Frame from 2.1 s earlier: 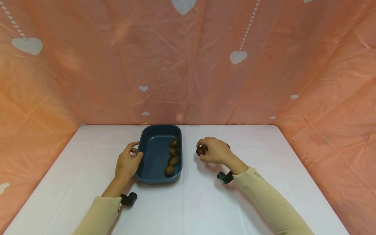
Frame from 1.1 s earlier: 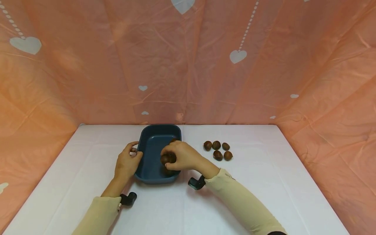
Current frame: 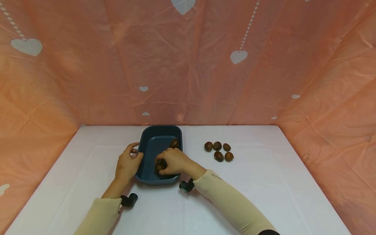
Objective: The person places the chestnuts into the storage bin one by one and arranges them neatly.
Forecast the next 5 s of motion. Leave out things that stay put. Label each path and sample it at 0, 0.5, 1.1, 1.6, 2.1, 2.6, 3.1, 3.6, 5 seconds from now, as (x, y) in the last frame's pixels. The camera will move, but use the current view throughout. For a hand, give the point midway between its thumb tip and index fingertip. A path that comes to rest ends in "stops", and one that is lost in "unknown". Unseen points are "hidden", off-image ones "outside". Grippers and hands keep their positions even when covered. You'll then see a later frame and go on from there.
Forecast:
right hand: (156, 169) (157, 171) (157, 172) (156, 170) (163, 162) (184, 156) (205, 155) (215, 156) (214, 158)

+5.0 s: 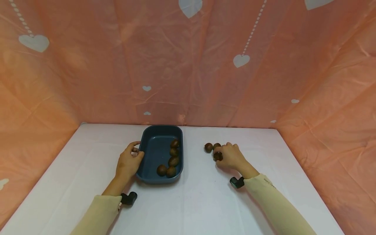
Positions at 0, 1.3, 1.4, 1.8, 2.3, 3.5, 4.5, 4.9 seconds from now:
brown chestnut: (218, 156) (198, 150) (196, 150) (183, 150) (170, 153) (163, 157) stops
right hand: (214, 159) (194, 152) (192, 151) (179, 151) (165, 155) (158, 159) stops

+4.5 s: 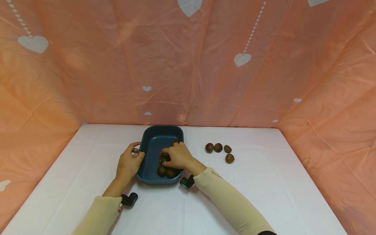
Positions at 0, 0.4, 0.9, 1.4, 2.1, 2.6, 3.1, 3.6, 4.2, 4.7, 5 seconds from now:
right hand: (159, 160) (159, 161) (159, 159) (170, 153) (191, 147) (206, 146) (217, 149) (224, 153) (227, 157) stops

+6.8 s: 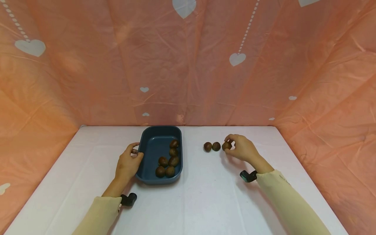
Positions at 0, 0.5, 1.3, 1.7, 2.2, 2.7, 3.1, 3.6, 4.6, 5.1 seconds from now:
brown chestnut: (227, 146) (224, 142) (216, 137) (212, 135) (204, 135) (198, 134) (193, 135) (187, 135) (171, 144) (165, 149)
right hand: (223, 147) (221, 143) (213, 139) (209, 137) (201, 137) (194, 136) (190, 137) (183, 137) (166, 146) (161, 150)

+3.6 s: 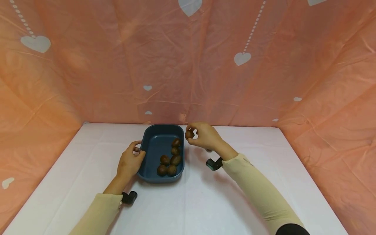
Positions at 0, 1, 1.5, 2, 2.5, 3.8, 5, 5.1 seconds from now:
brown chestnut: (189, 134) (173, 143) (167, 148) (166, 150) stops
right hand: (186, 137) (168, 145) (163, 149) (162, 151) (162, 152) (173, 137) (206, 131) (209, 132)

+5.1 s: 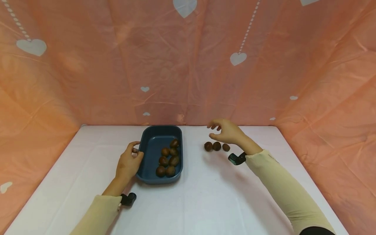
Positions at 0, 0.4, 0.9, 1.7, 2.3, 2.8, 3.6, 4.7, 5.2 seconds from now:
small brown chestnut: (226, 148) (226, 148) (226, 148) (226, 147) (226, 147) (225, 142) (202, 136) (175, 138) (167, 140)
right hand: (207, 132) (215, 136) (222, 142) (223, 148) (222, 148) (222, 143) (199, 137) (171, 139) (164, 141)

